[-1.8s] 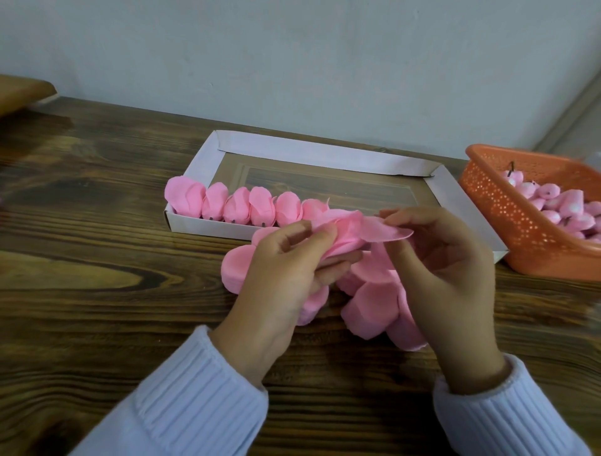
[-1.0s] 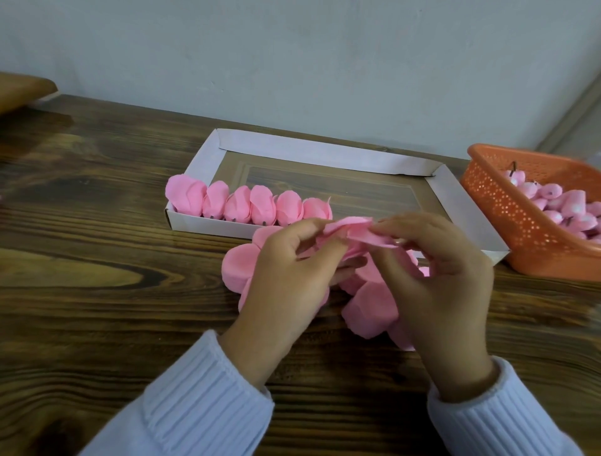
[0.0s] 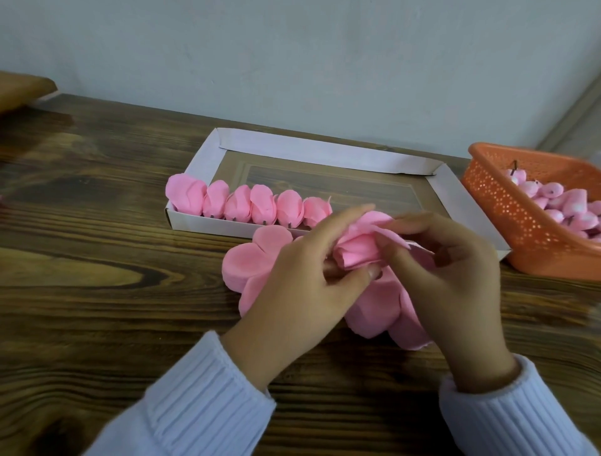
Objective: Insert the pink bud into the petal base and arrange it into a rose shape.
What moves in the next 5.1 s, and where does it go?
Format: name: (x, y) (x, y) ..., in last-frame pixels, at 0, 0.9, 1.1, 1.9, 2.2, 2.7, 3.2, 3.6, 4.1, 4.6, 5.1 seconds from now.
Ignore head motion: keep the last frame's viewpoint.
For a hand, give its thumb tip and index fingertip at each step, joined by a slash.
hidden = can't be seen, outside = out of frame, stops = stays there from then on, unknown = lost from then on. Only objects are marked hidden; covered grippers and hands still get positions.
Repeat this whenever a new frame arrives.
pink foam rose: (364, 243) (358, 246) (361, 244) (349, 238) (344, 238) (341, 232) (355, 242) (363, 248) (362, 244) (363, 255) (364, 283)
left hand: (377, 269)/(384, 213) (379, 255)/(376, 226) (376, 261)/(379, 226) (371, 244)/(361, 225) (364, 239)/(358, 228) (362, 236)/(349, 227) (377, 250)/(375, 219) (387, 251)/(385, 232) (359, 234)/(371, 220) (358, 265)/(365, 208) (398, 294)/(398, 183)
right hand: (381, 240)/(376, 225) (371, 256)/(363, 229) (378, 256)/(373, 214) (382, 235)/(385, 220) (383, 235)/(381, 220) (393, 234)/(385, 225) (392, 231)/(387, 222) (397, 232)/(397, 216) (407, 221)/(395, 234) (399, 225)/(397, 242) (361, 259)/(360, 254)

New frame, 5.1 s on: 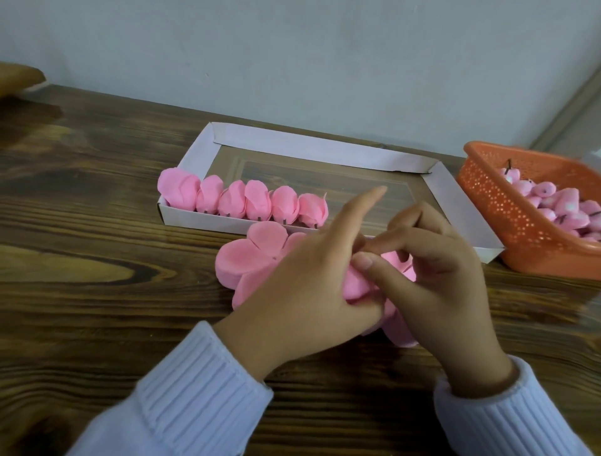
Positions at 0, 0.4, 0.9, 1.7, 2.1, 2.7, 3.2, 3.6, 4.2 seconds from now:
pink foam rose: (359, 279) (359, 266) (355, 274) (339, 258) (337, 253) (340, 261) (336, 263) (339, 260) (342, 280)
left hand: (393, 290)/(395, 178) (383, 281)/(392, 216) (368, 297)/(367, 182) (400, 294)/(397, 218) (396, 267)/(384, 256) (404, 285)/(394, 261) (416, 274)/(386, 280) (409, 270)/(394, 268) (368, 257)/(357, 269)
right hand: (356, 254)/(355, 249) (382, 234)/(372, 245) (356, 272)/(341, 236) (345, 258)/(300, 245) (353, 258)/(293, 236) (358, 265)/(303, 244) (351, 239)/(319, 239) (339, 255)/(294, 253) (332, 265)/(311, 230)

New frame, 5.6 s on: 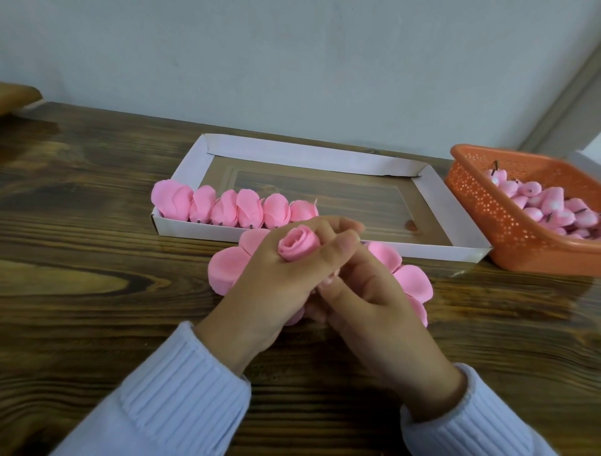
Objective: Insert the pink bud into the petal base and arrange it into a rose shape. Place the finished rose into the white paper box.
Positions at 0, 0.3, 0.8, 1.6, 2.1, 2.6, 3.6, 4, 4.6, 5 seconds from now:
pink foam rose: (299, 244) (293, 246) (329, 185) (327, 220) (333, 218) stops
pink teardrop bud: hidden hidden hidden hidden hidden hidden hidden (445, 224) (407, 251) (410, 250)
left hand: (356, 247)/(344, 251) (349, 231)/(341, 263) (201, 189)/(265, 176) (224, 194)/(270, 202) (234, 196)/(277, 206) unknown
right hand: (309, 266)/(292, 244) (306, 276)/(294, 261) (332, 193)/(321, 197) (324, 217)/(336, 225) (363, 182)/(376, 197) unknown

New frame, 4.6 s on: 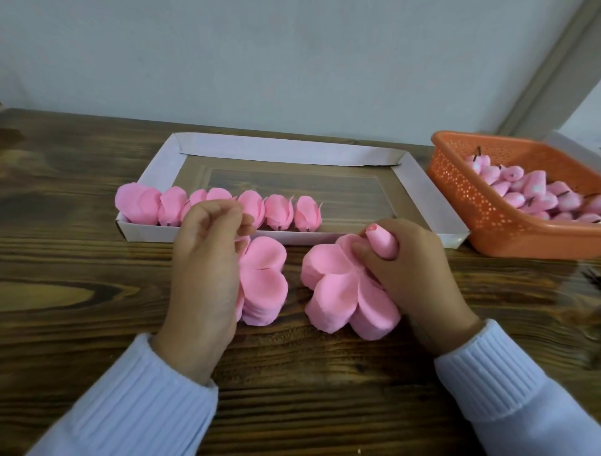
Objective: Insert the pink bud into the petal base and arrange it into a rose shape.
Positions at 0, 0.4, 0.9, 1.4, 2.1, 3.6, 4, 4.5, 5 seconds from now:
pink teardrop bud: (381, 241) (384, 240) (387, 238) (416, 222) (375, 218) (358, 206) (350, 215) (338, 220) (323, 230)
pink flower-shaped petal base: (358, 271) (362, 270) (362, 269) (362, 253) (346, 255) (331, 244) (326, 243) stops
left hand: (236, 211)/(242, 208) (237, 212)/(245, 208) (240, 214)/(254, 213) (255, 214)/(261, 206) (351, 255)/(362, 243) (316, 240)/(332, 234) (309, 235)/(324, 229) (315, 236)/(332, 222) (321, 277)/(352, 240)
right hand: (355, 240)/(360, 243) (360, 238)/(364, 246) (363, 239)/(364, 235) (377, 217)/(379, 208) (331, 218)/(333, 207) (332, 215)/(342, 195) (332, 221)/(331, 205) (322, 232)/(334, 203) (316, 246)/(323, 221)

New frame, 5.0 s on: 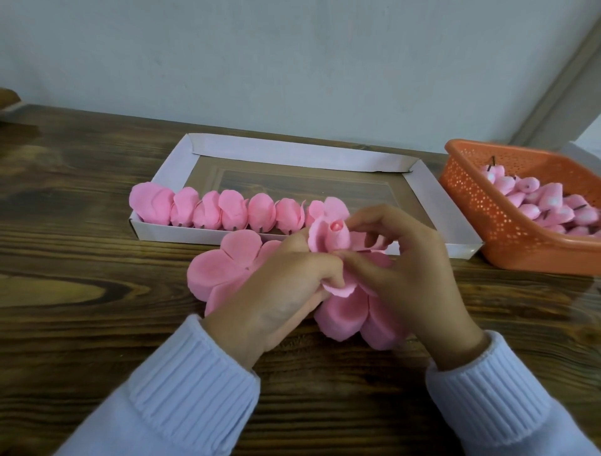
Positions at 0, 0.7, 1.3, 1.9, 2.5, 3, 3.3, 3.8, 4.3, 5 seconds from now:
pink teardrop bud: (337, 237) (320, 240) (325, 244) (326, 244) (322, 242) (320, 239) (322, 238) (308, 237) (315, 241) (307, 239)
pink flower-shaped petal base: (339, 251) (339, 251) (355, 266) (351, 267) (350, 262) (344, 254) (347, 256) (341, 257) (344, 258) (335, 255)
left hand: (334, 284)/(365, 247) (348, 249)/(352, 236) (352, 256)/(371, 237) (351, 257)/(373, 249) (353, 241)/(372, 239) (339, 222)/(366, 226) (366, 255)/(376, 235) (345, 230)/(355, 207) (357, 243)/(362, 228) (338, 225)/(355, 231)
right hand: (330, 252)/(338, 227) (365, 219)/(364, 190) (352, 232)/(362, 210) (361, 228)/(365, 211) (357, 233)/(364, 202) (321, 264)/(328, 226) (335, 262)/(328, 236) (359, 227)/(363, 194) (355, 226)/(355, 221) (369, 223)/(366, 202)

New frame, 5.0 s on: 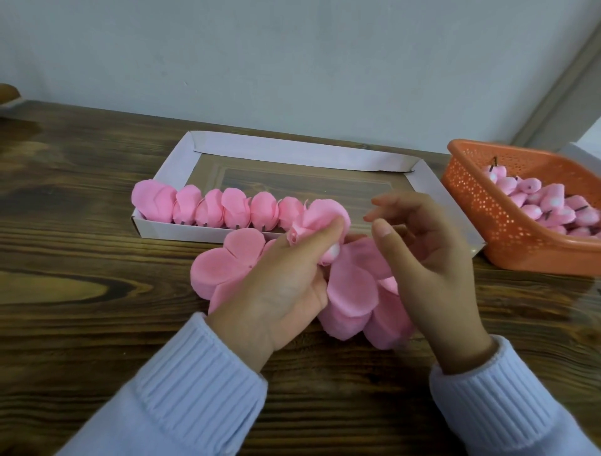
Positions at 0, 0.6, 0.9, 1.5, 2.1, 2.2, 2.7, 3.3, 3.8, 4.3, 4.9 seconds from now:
pink teardrop bud: (312, 238) (316, 239) (330, 232) (309, 229) (321, 237) (327, 242) (301, 229) (311, 232) (314, 232) (290, 222) (303, 228)
pink flower-shaped petal base: (340, 254) (344, 255) (350, 251) (342, 250) (352, 241) (356, 242) (332, 235) (343, 237) (348, 243) (325, 227) (335, 228)
left hand: (343, 224)/(360, 230) (339, 215)/(367, 218) (371, 255)/(385, 235) (349, 224)/(369, 216) (366, 238)/(376, 226) (369, 245)/(381, 233) (338, 217)/(361, 225) (367, 217)/(371, 238) (368, 218)/(377, 243) (335, 196)/(349, 218) (367, 216)/(378, 221)
right hand: (375, 221)/(373, 200) (326, 255)/(335, 221) (343, 244)/(340, 224) (345, 243)/(354, 207) (362, 225)/(368, 219) (363, 225)/(373, 212) (359, 230)/(366, 201) (325, 257)/(347, 214) (346, 240)/(350, 231) (327, 249)/(352, 222) (320, 250)/(314, 221)

